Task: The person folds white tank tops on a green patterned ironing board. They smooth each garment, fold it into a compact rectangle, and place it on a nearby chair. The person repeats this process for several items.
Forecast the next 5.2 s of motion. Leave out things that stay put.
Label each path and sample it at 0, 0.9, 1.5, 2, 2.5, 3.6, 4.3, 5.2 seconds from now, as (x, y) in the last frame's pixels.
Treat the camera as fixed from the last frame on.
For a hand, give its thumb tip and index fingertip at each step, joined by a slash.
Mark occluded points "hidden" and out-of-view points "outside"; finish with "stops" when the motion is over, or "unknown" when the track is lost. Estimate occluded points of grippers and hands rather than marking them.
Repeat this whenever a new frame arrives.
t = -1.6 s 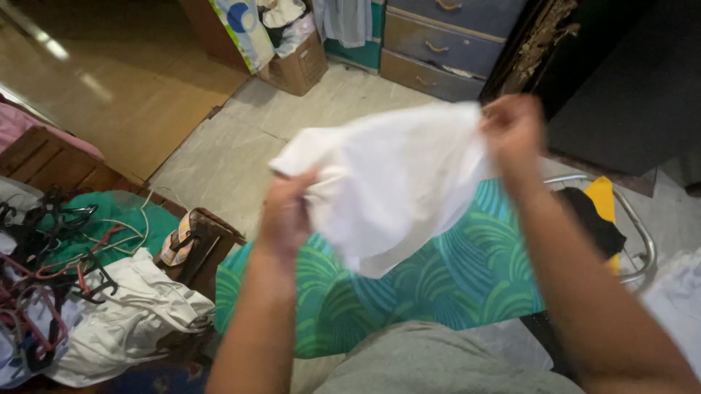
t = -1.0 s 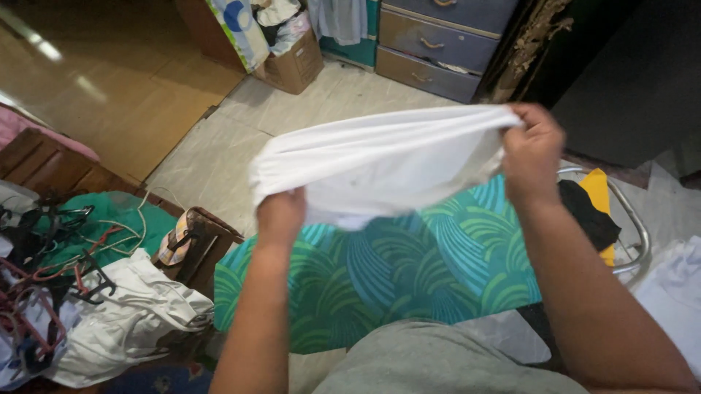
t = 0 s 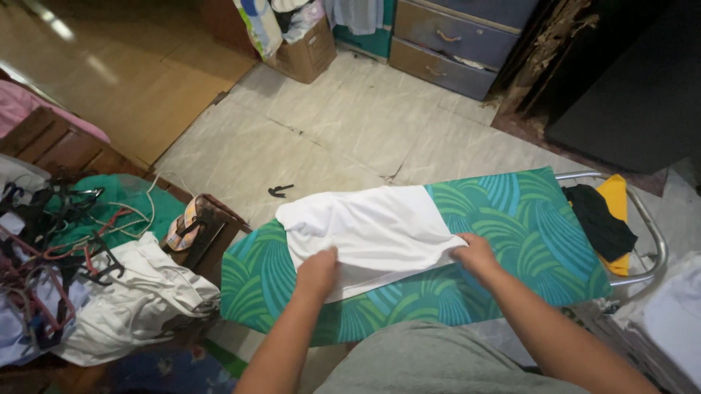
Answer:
white tank top: (370, 235) (335, 104) (363, 132) (371, 141) (428, 232) (424, 244) (424, 241) (426, 249)
left hand: (336, 264)/(333, 257) (181, 44)/(181, 17) (243, 106)/(256, 108) (300, 154)/(296, 134) (460, 287)/(467, 287) (318, 258)/(310, 270) (363, 269)/(359, 268) (304, 262)/(289, 258)
right hand: (453, 254)/(452, 243) (485, 59)/(482, 38) (475, 79)/(465, 74) (488, 99)/(475, 88) (467, 263)/(466, 249) (522, 309)/(525, 310) (528, 301)/(527, 302) (521, 334)/(515, 341)

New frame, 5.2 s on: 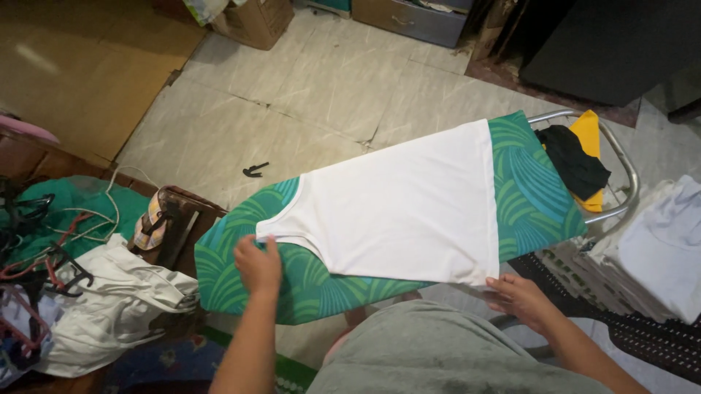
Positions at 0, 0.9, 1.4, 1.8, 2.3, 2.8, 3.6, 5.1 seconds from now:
white tank top: (394, 210) (380, 224) (381, 203) (381, 204) (379, 211) (373, 214) (384, 215) (395, 219)
left hand: (272, 240)/(255, 237) (251, 306)/(252, 293) (247, 259)/(249, 265) (239, 283)/(241, 291) (283, 263)/(279, 250) (265, 189)/(258, 178) (248, 205)/(248, 202) (326, 221)/(328, 210)
right hand: (491, 279)/(486, 286) (510, 282)/(501, 274) (480, 216)/(479, 221) (487, 224)/(487, 225) (483, 237)/(486, 235) (454, 225)/(460, 205) (354, 221)/(346, 187) (477, 186)/(477, 178)

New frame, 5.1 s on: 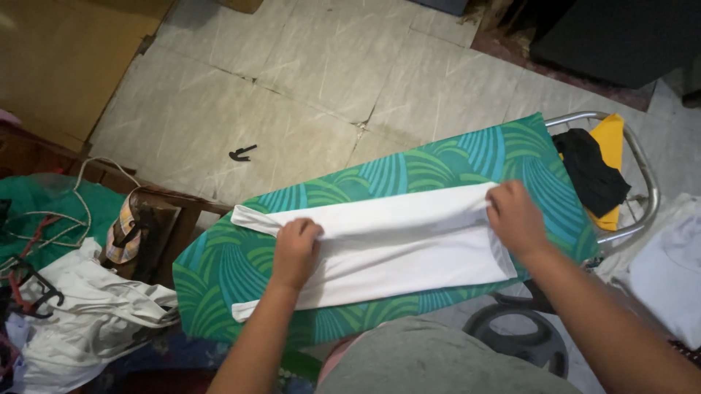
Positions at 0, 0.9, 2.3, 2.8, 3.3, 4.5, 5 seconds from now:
white tank top: (394, 243) (390, 244) (317, 249) (298, 256) (310, 250) (342, 256) (424, 261)
left hand: (317, 242)/(319, 231) (346, 262)/(344, 238) (382, 308)/(372, 267) (355, 324)/(354, 313) (309, 267)/(288, 236) (307, 271)/(294, 248) (399, 259)/(402, 222)
right hand: (489, 206)/(490, 198) (495, 225)/(511, 222) (259, 255)/(268, 232) (291, 247)/(293, 220) (351, 250)/(374, 215) (366, 272)/(382, 257) (463, 287)/(460, 241)

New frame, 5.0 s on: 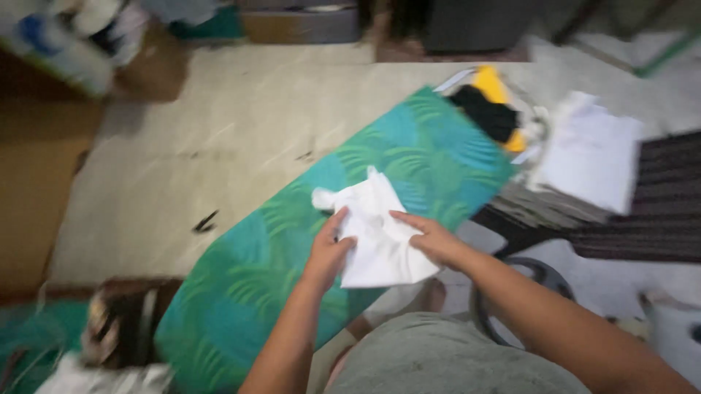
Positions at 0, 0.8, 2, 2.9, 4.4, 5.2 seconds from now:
white tank top: (375, 235) (587, 157) (563, 155) (580, 149) (577, 152) (562, 129)
left hand: (353, 241)/(345, 210) (531, 174)/(537, 159) (528, 204)/(545, 183) (567, 170)/(575, 149) (563, 167)/(554, 148) (436, 141)/(444, 108)
right hand: (415, 244)/(398, 208) (601, 195)/(617, 167) (549, 196)/(572, 182) (569, 164)/(580, 149) (565, 165)/(573, 149) (494, 146)/(508, 117)

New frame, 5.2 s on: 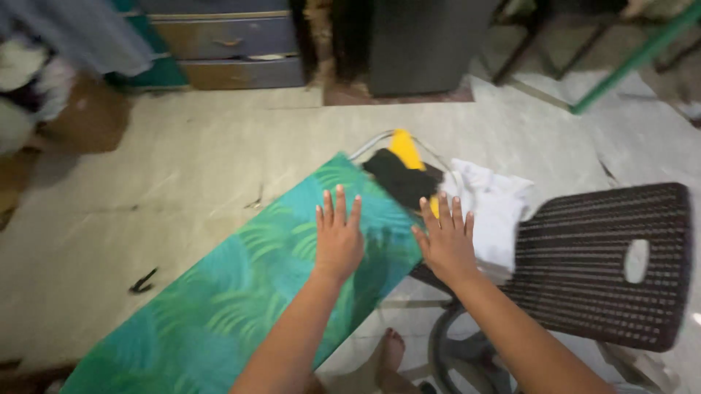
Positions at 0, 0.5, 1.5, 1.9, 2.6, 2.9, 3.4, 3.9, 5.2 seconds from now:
off-white tank top: (223, 40) (223, 40) (223, 40) (223, 40) outside outside outside outside outside
left hand: (355, 228)/(358, 196) (203, 290)/(190, 258) outside outside outside outside outside outside outside
right hand: (414, 230)/(425, 199) (289, 260)/(292, 225) outside/(141, 388) outside outside outside outside outside outside

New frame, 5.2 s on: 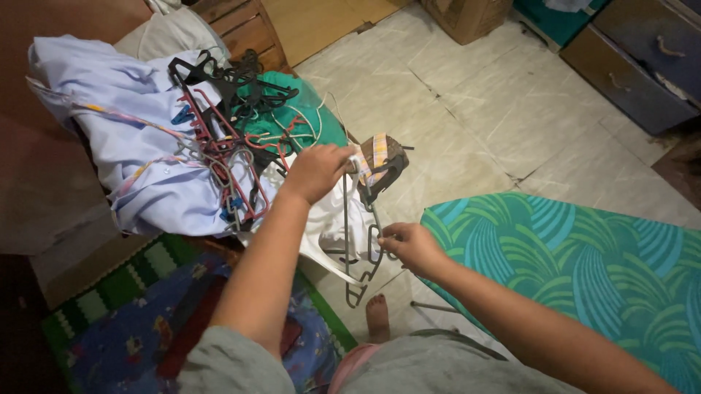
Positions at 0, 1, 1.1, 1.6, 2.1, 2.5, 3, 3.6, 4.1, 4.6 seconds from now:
grey plastic hanger: (361, 230) (360, 189) (358, 188) (353, 176) (345, 175) (349, 162) (206, 171) (204, 173) (219, 177) (219, 177)
off-white tank top: (326, 213) (287, 207) (283, 210) (278, 216) (274, 216) (274, 216) (274, 216) (274, 216) (278, 210) (242, 229)
left hand: (349, 163)/(352, 149) (334, 243)/(318, 245) (335, 246)/(323, 242) (337, 255)/(337, 247) (330, 246)/(334, 236) (326, 231)/(310, 206) (231, 208)/(197, 202) (248, 211)/(226, 196) (256, 217)/(248, 202) (257, 212)/(257, 200)
right hand: (380, 241)/(382, 238) (380, 199)/(380, 200) (378, 199)/(380, 199) (369, 188)/(371, 188) (362, 192)/(361, 191) (374, 170)/(374, 172) (360, 199)/(358, 205) (330, 243)/(324, 229) (338, 225)/(342, 231) (365, 195)/(359, 197)

